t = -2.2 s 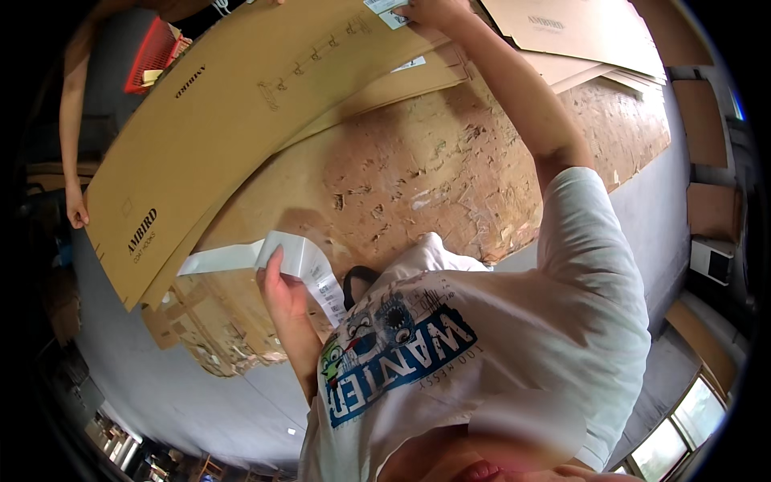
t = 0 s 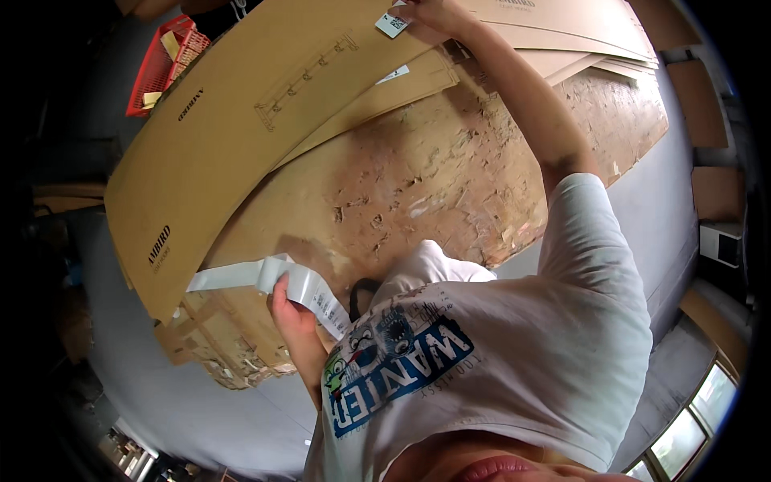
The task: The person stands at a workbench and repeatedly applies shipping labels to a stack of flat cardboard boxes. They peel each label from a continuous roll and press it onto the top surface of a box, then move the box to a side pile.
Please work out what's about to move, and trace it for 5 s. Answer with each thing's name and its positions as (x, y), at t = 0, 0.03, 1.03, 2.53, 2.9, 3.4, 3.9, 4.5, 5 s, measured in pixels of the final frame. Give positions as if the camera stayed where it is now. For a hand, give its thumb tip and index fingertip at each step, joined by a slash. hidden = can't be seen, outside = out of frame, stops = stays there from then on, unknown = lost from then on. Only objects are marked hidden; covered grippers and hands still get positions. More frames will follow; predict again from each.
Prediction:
white label backing strip: (295, 280) (295, 280) (293, 273) (298, 289) (292, 292) (260, 294) (237, 327) (216, 291) (206, 280)
flat AMBIRD cardboard box: (247, 127) (247, 127) (247, 127) (247, 127) (235, 133) (231, 155) (264, 102) (259, 107) (398, 63)
white QR code label: (392, 23) (393, 25) (390, 28) (345, 107) stops
left hand: (283, 276)/(284, 265) (283, 276)/(284, 265) (288, 270)/(286, 259) (291, 291)/(294, 283) (286, 292)/(288, 283) (270, 300)/(261, 283) (218, 331)/(216, 300) (151, 258)/(151, 263) (155, 229)/(153, 224)
right hand: (394, 10)/(401, 10) (395, 12)/(401, 11) (394, 23)/(405, 13) (451, 26)/(462, 21) (405, 36)/(410, 27) (300, 136)/(300, 155) (491, 23)/(533, 20) (541, 1)/(536, 0) (369, 88)/(345, 88)

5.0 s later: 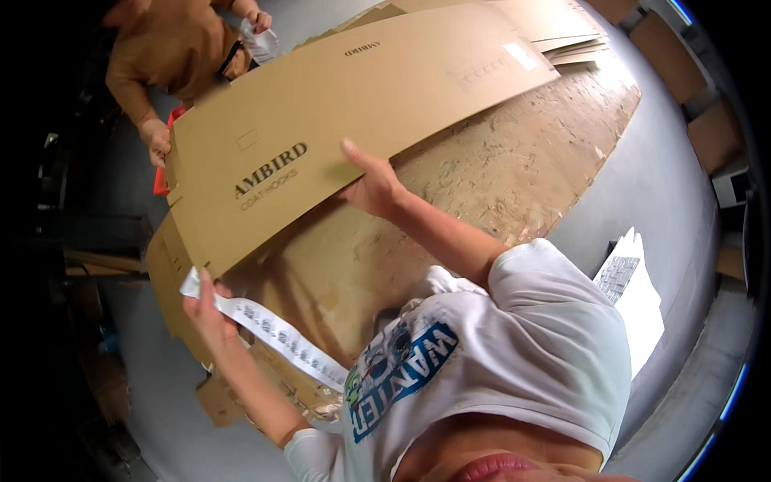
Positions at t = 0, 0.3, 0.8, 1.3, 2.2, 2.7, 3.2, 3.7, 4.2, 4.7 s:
white label backing strip: (247, 313) (299, 270) (309, 277) (308, 301) (311, 306) (315, 303) (319, 299) (320, 301) (306, 326) (298, 361)
flat AMBIRD cardboard box: (355, 120) (423, 53) (489, 26) (463, 53) stops
white QR code label: hidden hidden hidden hidden (308, 336) (403, 95) (381, 100) (382, 102) (367, 117) (367, 117)
left hand: (203, 271)/(200, 269) (299, 244)/(302, 238) (325, 266)/(319, 261) (278, 282)/(294, 263) (309, 305)/(303, 292) (301, 300)/(297, 291) (308, 293)/(303, 287) (307, 295)/(302, 287) (297, 328)/(284, 318) (308, 363)/(306, 350)
right hand: (347, 144)/(333, 148) (461, 27)/(461, 24) (506, 44)/(509, 48) (382, 244)/(366, 239) (333, 312)/(323, 309) (408, 88)/(412, 85) (386, 95)/(394, 90) (393, 97)/(400, 88) (345, 201)/(331, 179) (334, 360)/(312, 356)

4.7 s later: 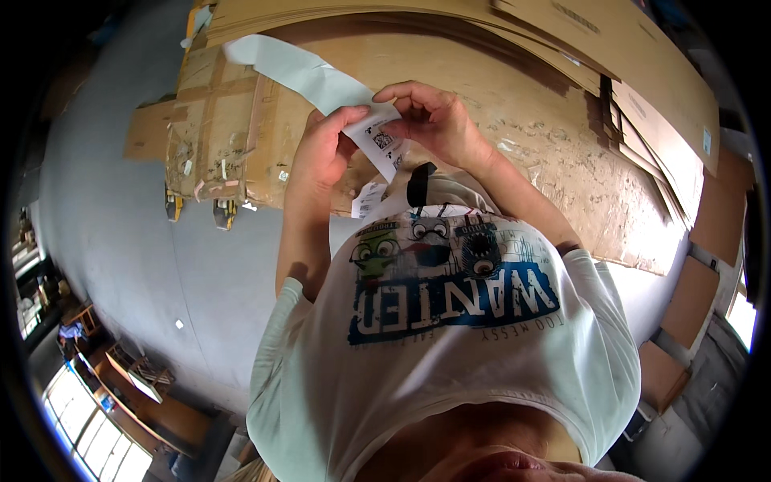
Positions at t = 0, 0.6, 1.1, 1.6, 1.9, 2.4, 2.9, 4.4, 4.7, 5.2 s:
white label backing strip: (343, 96) (403, 85) (401, 89) (407, 85) (406, 88) (405, 87) (399, 82) (352, 107) (351, 108) (430, 83)
flat AMBIRD cardboard box: (614, 48) (614, 48) (614, 48) (614, 48) (614, 48) (614, 48) (614, 48) (601, 53) (619, 62) (646, 104)
white QR code label: (378, 134) (418, 104) (575, 49) (570, 47) (569, 46) (576, 46) stops
left hand: (355, 107)/(362, 97) (402, 87)/(402, 80) (397, 71)/(390, 67) (405, 68)/(399, 63) (404, 71)/(398, 66) (405, 70)/(403, 65) (399, 71)/(394, 63) (348, 83)/(360, 79) (354, 88)/(357, 87) (434, 62)/(427, 50)
right hand: (391, 130)/(380, 101) (481, 93)/(482, 84) (588, 47)/(590, 46) (586, 47)/(588, 45) (586, 47)/(589, 46) (565, 49)/(578, 44) (606, 74)/(615, 78) (599, 100)/(587, 93) (648, 116)/(644, 115) (646, 128)/(638, 135)

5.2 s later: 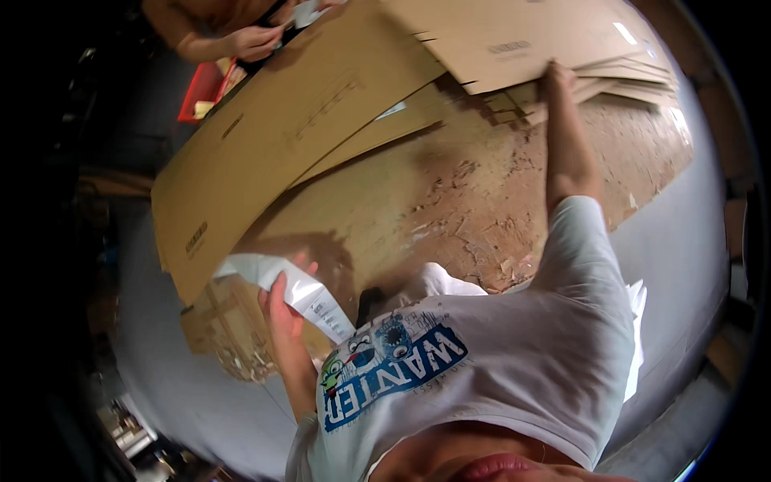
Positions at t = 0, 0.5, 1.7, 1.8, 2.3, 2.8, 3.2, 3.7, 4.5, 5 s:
white label backing strip: (295, 284) (268, 296) (293, 261) (287, 269) (297, 265) (295, 270) (287, 285) (264, 319) (289, 277) (287, 264)
flat AMBIRD cardboard box: (524, 30) (534, 46) stops
white QR code label: hidden (287, 324) (312, 190) (367, 90) (393, 71) (387, 72) (373, 81) (373, 81) hidden hidden
white QR code label: hidden hidden hidden hidden hidden hidden hidden (295, 326) (305, 293) (299, 274)
left hand: (281, 274)/(279, 256) (243, 285)/(254, 266) (280, 257)/(279, 250) (274, 263)/(274, 256) (281, 257)/(282, 250) (280, 263)/(281, 256) (270, 283)/(269, 271) (268, 320)/(274, 310) (290, 276)/(299, 269) (283, 264)/(287, 254)
right hand: (549, 51)/(551, 64) (306, 314)/(282, 295) (340, 176)/(335, 170) (378, 77)/(387, 70) (399, 62)/(407, 55) (402, 61)/(419, 48) (367, 111)/(363, 102) (301, 333)/(280, 318) (308, 289)/(297, 276) (306, 266)/(299, 264)

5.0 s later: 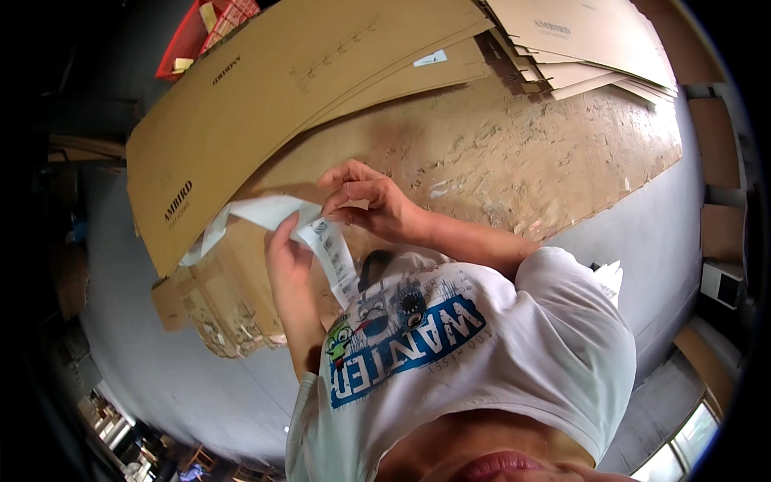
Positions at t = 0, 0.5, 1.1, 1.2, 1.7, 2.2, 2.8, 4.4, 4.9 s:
white label backing strip: (295, 217) (295, 239) (303, 233) (303, 233) (307, 231) (288, 233) (283, 248) (298, 229) (284, 251)
flat AMBIRD cardboard box: (271, 96) (271, 96) (271, 96) (271, 96) (271, 96) (271, 96) (281, 84) (575, 13) (584, 33)
white QR code label: (317, 227) (426, 12) (420, 21) (420, 22) (418, 24) (426, 22) (426, 22) (426, 22) hidden
left hand: (292, 216)/(295, 206) (281, 232)/(283, 222) (289, 224)/(290, 216) (289, 224)/(290, 216) (292, 221)/(295, 213) (269, 226)/(275, 210) (262, 242)/(264, 225) (293, 219)/(292, 207) (272, 244)/(275, 224)
right hand: (336, 214)/(330, 212) (431, 8)/(432, 4) (423, 19)/(425, 12) (422, 20)/(426, 13) (422, 22)/(430, 10) (427, 53)/(427, 31) (463, 26)/(483, 22) (558, 34)/(558, 37) (353, 235)/(331, 223)

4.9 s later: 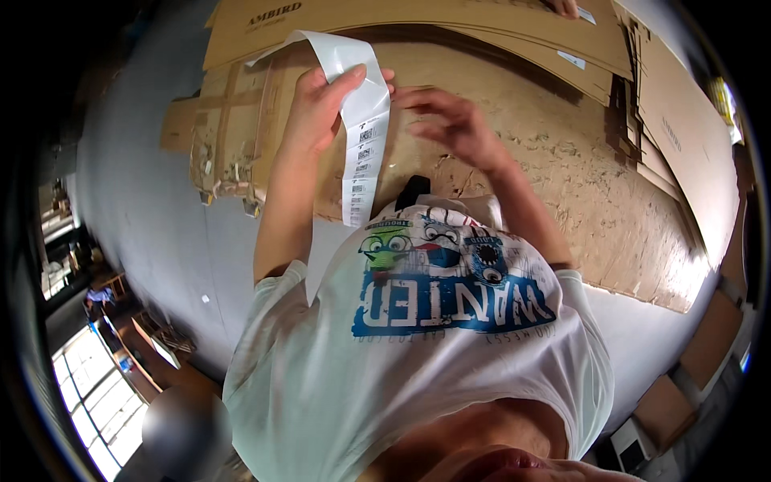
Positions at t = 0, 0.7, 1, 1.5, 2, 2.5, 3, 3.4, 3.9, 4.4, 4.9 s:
white label backing strip: (361, 87) (346, 96) (335, 112) (357, 103) (356, 98) (346, 106) (304, 127) (325, 124) (328, 130) (350, 118) (352, 112)
white QR code label: (366, 133) (360, 136) (587, 28) (582, 33) (581, 34) (585, 37) (585, 37) (585, 37) hidden hidden hidden
white QR code label: hidden hidden hidden hidden hidden hidden (324, 154) (338, 156) (552, 26) (588, 48) (587, 48)
left hand: (360, 71)/(371, 63) (347, 101)/(359, 98) (320, 91)/(324, 85) (349, 85)/(348, 80) (350, 81)/(349, 76) (337, 88)/(337, 79) (292, 116)/(303, 109) (330, 130)/(341, 125) (314, 113)/(323, 109) (341, 101)/(346, 100) (346, 95)/(349, 93)
right hand: (428, 122)/(418, 98) (380, 117)/(374, 111) (591, 28)/(596, 30) (583, 33)/(592, 36) (585, 34)/(592, 36) (593, 41)/(604, 39) (335, 146)/(322, 115) (355, 145)/(345, 129) (572, 35)/(570, 30) (600, 46)/(598, 47) (593, 47)/(596, 48)

